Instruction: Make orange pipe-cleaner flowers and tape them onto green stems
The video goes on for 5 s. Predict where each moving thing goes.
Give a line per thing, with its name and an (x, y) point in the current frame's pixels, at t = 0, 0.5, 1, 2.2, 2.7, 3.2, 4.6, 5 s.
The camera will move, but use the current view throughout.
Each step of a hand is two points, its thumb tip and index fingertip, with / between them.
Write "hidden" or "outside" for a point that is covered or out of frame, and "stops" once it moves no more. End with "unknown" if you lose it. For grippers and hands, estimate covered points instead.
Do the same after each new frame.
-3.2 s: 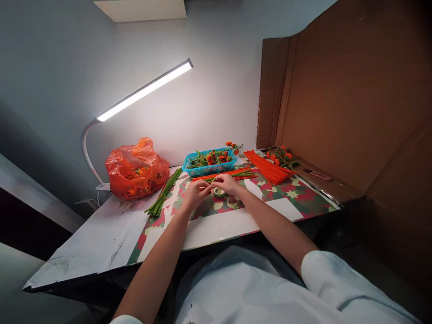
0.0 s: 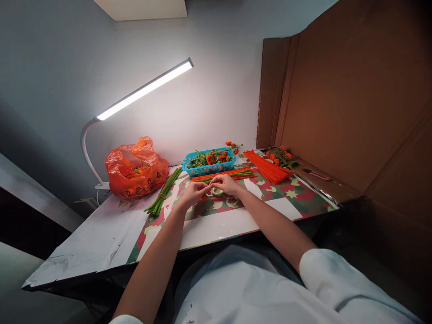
orange pipe-cleaner flower on green stem: (207, 187) (208, 187) (206, 191) (206, 196) (206, 193) (203, 201) stops

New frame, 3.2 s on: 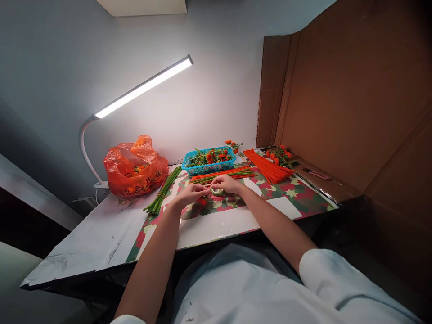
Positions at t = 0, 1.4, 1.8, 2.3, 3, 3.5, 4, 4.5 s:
orange pipe-cleaner flower on green stem: (203, 200) (201, 201) (201, 202) (202, 202) (204, 203) (202, 206) (191, 191) (201, 183)
left hand: (212, 192)/(211, 197) (212, 190)/(210, 195) (213, 192)/(209, 197) (213, 191)/(211, 198) (209, 189)/(210, 193) (209, 192)/(207, 196) (194, 174)/(195, 180) (194, 171)/(197, 173)
right hand: (210, 188)/(211, 189) (210, 188)/(209, 189) (210, 189)/(211, 190) (211, 189)/(212, 191) (212, 187)/(215, 193) (212, 189)/(215, 195) (210, 188)/(212, 194) (206, 194)/(205, 176)

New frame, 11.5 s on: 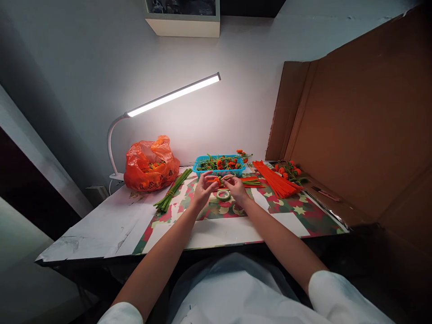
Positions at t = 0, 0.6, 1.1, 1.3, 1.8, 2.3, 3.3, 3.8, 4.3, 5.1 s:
orange pipe-cleaner flower on green stem: (218, 181) (220, 182) (219, 187) (218, 186) (218, 185) (218, 186) (220, 191) hidden hidden hidden
left hand: (218, 182)/(217, 176) (219, 185)/(216, 183) (219, 188)/(220, 191) (221, 188)/(219, 192) (216, 188)/(216, 192) (216, 188)/(215, 192) (223, 191)/(222, 194) (148, 157)/(153, 155) (152, 153)/(147, 147) (213, 186)/(213, 184)
right hand: (221, 180)/(222, 180) (222, 179)/(221, 180) (219, 188)/(218, 189) (219, 186)/(219, 188) (219, 184)/(222, 188) (221, 181)/(221, 185) (223, 179)/(221, 182) (227, 178)/(223, 178) (228, 179)/(224, 179) (235, 181)/(232, 180)

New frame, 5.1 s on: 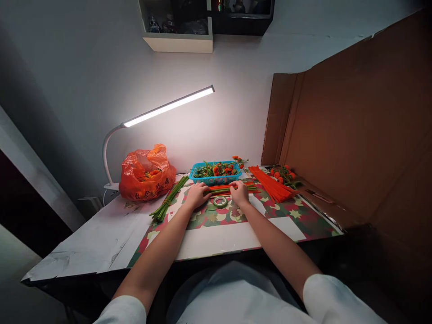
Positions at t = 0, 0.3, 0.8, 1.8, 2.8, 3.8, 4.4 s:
small bunch of orange pipe cleaners: hidden hidden (217, 188) (218, 175) (219, 182) (220, 185) (221, 188)
left hand: (210, 193)/(210, 191) (207, 193)/(209, 193) (210, 194)/(210, 197) (209, 194)/(209, 195) (203, 187)/(201, 176) (206, 186)/(205, 184) (206, 185)/(203, 191)
right hand: (232, 187)/(228, 186) (231, 189)/(227, 187) (223, 189)/(219, 187) (226, 177)/(220, 176) (225, 183)/(219, 183) (226, 185)/(219, 185) (223, 187)/(221, 188)

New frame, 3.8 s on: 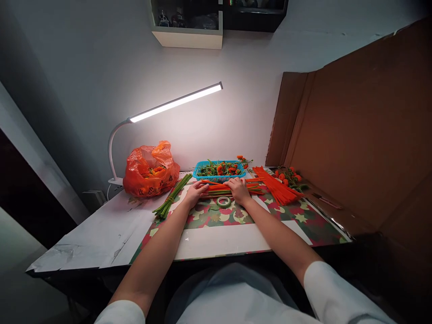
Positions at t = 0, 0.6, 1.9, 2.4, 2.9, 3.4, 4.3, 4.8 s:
small bunch of orange pipe cleaners: (224, 184) (224, 188) (258, 167) (257, 169) (254, 170) (221, 188) (209, 230) (221, 235)
single orange pipe cleaner: hidden (217, 190) (218, 187) (219, 172) (220, 183) hidden hidden hidden
left hand: (210, 185)/(208, 183) (210, 184)/(207, 190) (196, 176)/(195, 184) (195, 179)/(195, 179) (201, 185)/(198, 183) (214, 183)/(214, 184) (216, 184)/(219, 190) (219, 189)/(220, 193)
right hand: (230, 185)/(223, 184) (227, 186)/(224, 188) (260, 171)/(259, 172) (259, 172)/(257, 175) (255, 173)/(253, 174) (225, 192)/(225, 195) (216, 186)/(221, 189) (221, 182)/(223, 186)

